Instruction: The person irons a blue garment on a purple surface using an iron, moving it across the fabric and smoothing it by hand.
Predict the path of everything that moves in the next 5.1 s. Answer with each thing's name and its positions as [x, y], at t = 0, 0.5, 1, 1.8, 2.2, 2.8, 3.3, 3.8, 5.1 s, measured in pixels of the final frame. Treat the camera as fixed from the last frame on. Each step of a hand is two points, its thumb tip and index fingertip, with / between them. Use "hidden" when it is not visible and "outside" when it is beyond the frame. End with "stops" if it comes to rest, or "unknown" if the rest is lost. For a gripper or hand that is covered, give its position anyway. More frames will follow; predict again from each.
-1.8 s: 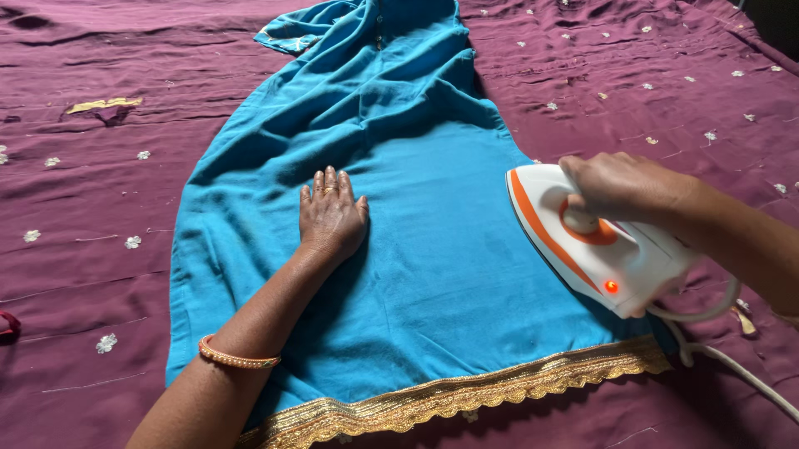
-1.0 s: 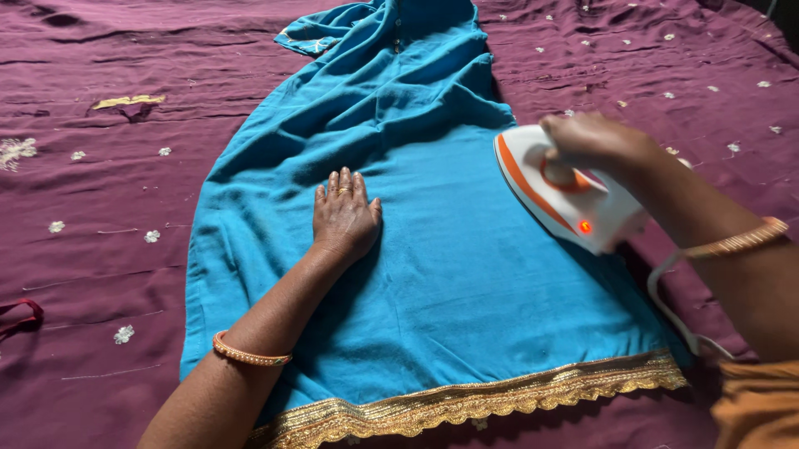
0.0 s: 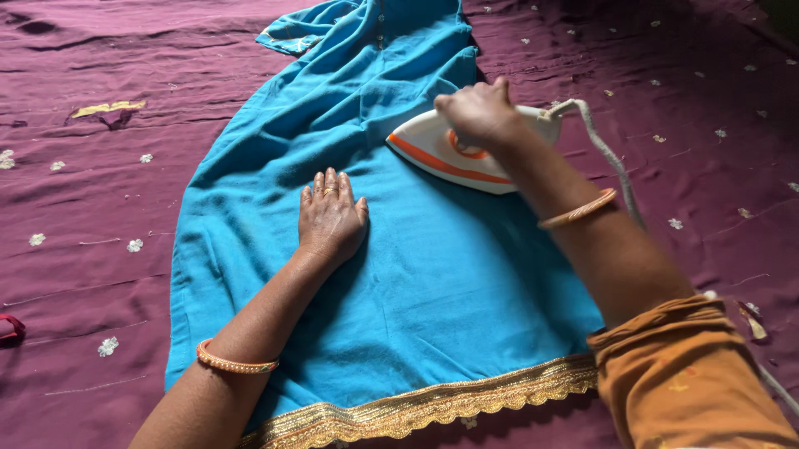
white and orange electric iron: [472, 150] [513, 135] [484, 129] [474, 145] [508, 216] [453, 183] [437, 211] [472, 306] [476, 285]
right hand: [460, 133]/[446, 115] [497, 114]/[488, 96] [468, 118]/[460, 95] [462, 133]/[451, 121] [495, 211]/[479, 188] [431, 148]/[407, 123] [410, 165]/[424, 161] [437, 259]/[455, 228] [441, 233]/[453, 210]

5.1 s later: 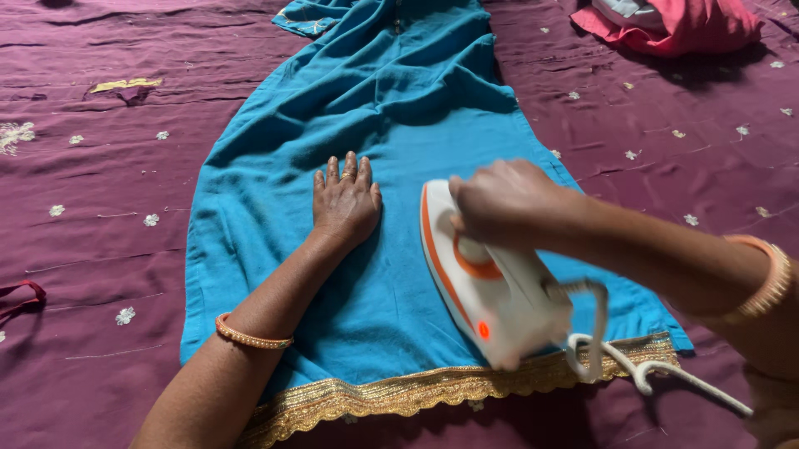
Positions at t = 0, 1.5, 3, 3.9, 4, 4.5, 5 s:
white and orange electric iron: [488, 272] [505, 130] [508, 154] [571, 288] [598, 302] [502, 311] [616, 245]
left hand: [375, 186]/[362, 157] [376, 189]/[360, 160] [371, 188]/[353, 160] [368, 185]/[351, 157] [366, 184]/[350, 157] stops
right hand: [455, 220]/[467, 198] [486, 112]/[481, 100] [493, 146]/[481, 117] [570, 292]/[534, 249] [594, 329]/[557, 271] [486, 328]/[426, 289] [606, 250]/[576, 212]

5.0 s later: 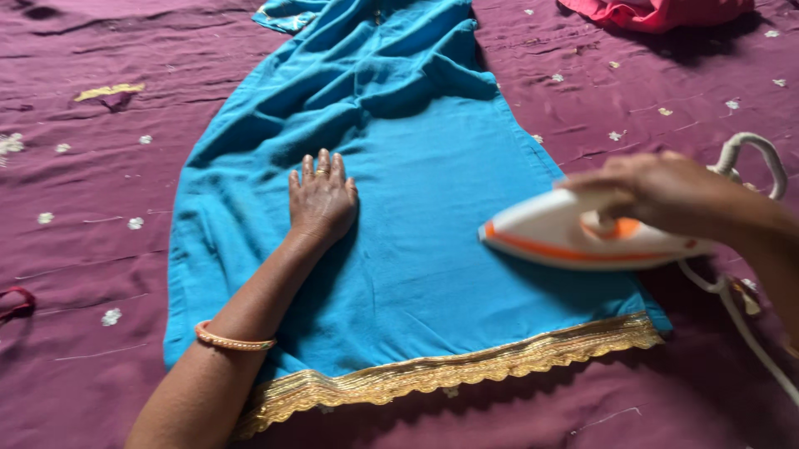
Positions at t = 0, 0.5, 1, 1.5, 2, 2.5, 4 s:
white and orange electric iron: [599, 231] [543, 138] [577, 199] [543, 123] [474, 127] [486, 170] [431, 185]
right hand: [589, 236]/[560, 199] [530, 123]/[511, 93] [587, 187]/[541, 151] [531, 100]/[516, 73] [460, 110]/[439, 86] [478, 158]/[446, 132] [402, 147]/[433, 140]

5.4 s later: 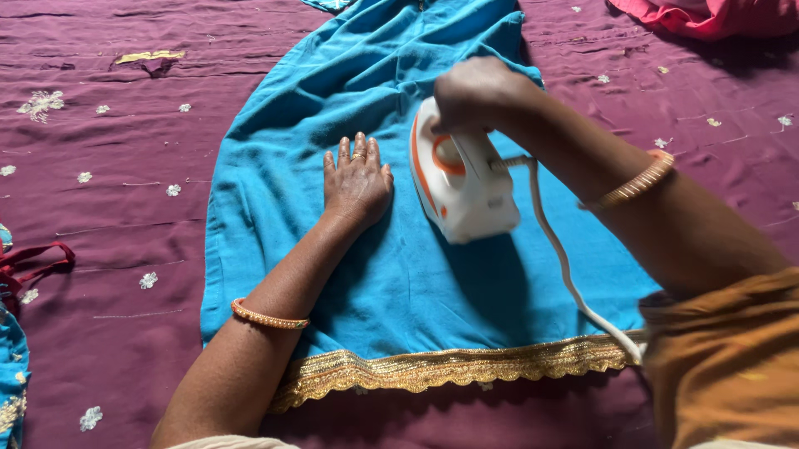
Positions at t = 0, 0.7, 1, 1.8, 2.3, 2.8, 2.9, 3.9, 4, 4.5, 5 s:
white and orange electric iron: [461, 171] [483, 246] [468, 177] [588, 261] [554, 301] [545, 300] [521, 298] [580, 145] [574, 129] [519, 118] [511, 138]
right hand: [435, 127]/[462, 117] [454, 200]/[485, 185] [443, 140]/[468, 121] [577, 273]/[521, 241] [544, 314]/[484, 285] [535, 317]/[474, 286] [513, 321]/[450, 289] [568, 138]/[562, 100] [565, 125]/[560, 89] [506, 113]/[497, 73] [499, 141]/[484, 96]

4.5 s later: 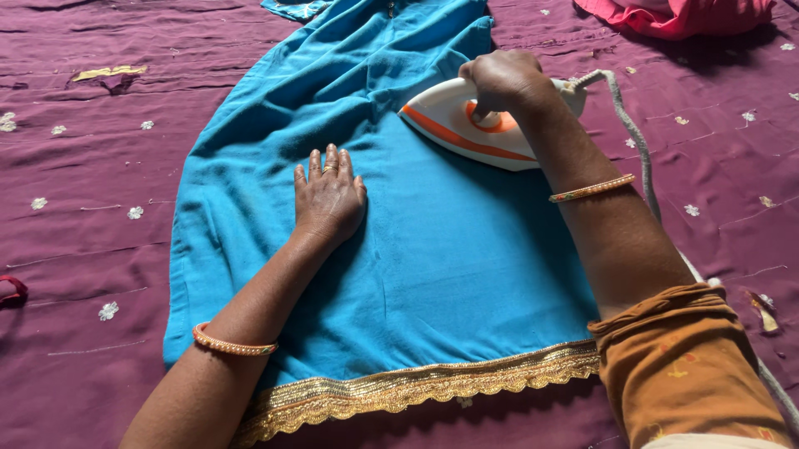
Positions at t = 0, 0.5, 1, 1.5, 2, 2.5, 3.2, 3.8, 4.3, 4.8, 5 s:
white and orange electric iron: [491, 126] [484, 147] [475, 146] [516, 255] [536, 264] [432, 160] [458, 298] [422, 173] [432, 208] [530, 265] [572, 250]
right hand: [478, 122]/[467, 82] [471, 150]/[454, 106] [464, 148]/[445, 109] [507, 258]/[487, 224] [548, 252]/[502, 204] [417, 132]/[410, 103] [429, 259]/[445, 217] [397, 140]/[413, 120] [408, 175]/[428, 152] [523, 236]/[483, 199] [589, 231]/[535, 206]

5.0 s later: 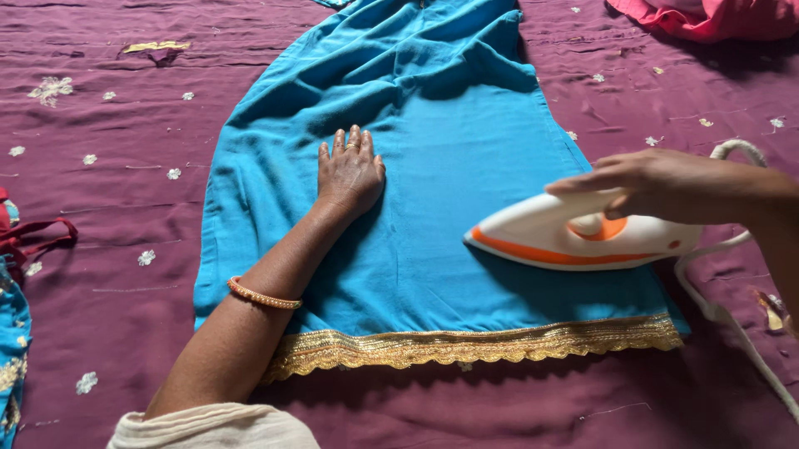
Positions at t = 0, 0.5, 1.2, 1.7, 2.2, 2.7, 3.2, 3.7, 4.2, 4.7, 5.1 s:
white and orange electric iron: [587, 231] [488, 281] [558, 271] [593, 264] [513, 280] [542, 274] [594, 252] [501, 257] [589, 205] [523, 202] [557, 174]
left hand: [379, 158]/[363, 130] [409, 181]/[400, 149] [404, 182]/[393, 150] [372, 166]/[358, 139] stops
right hand: [604, 213]/[553, 187] [485, 278]/[434, 246] [550, 279]/[503, 256] [602, 276]/[552, 250] [512, 287]/[463, 250] [539, 284]/[494, 253] [595, 267]/[560, 224] [488, 257]/[459, 218] [579, 194]/[560, 166] [508, 196]/[487, 165] [533, 163]/[525, 137]

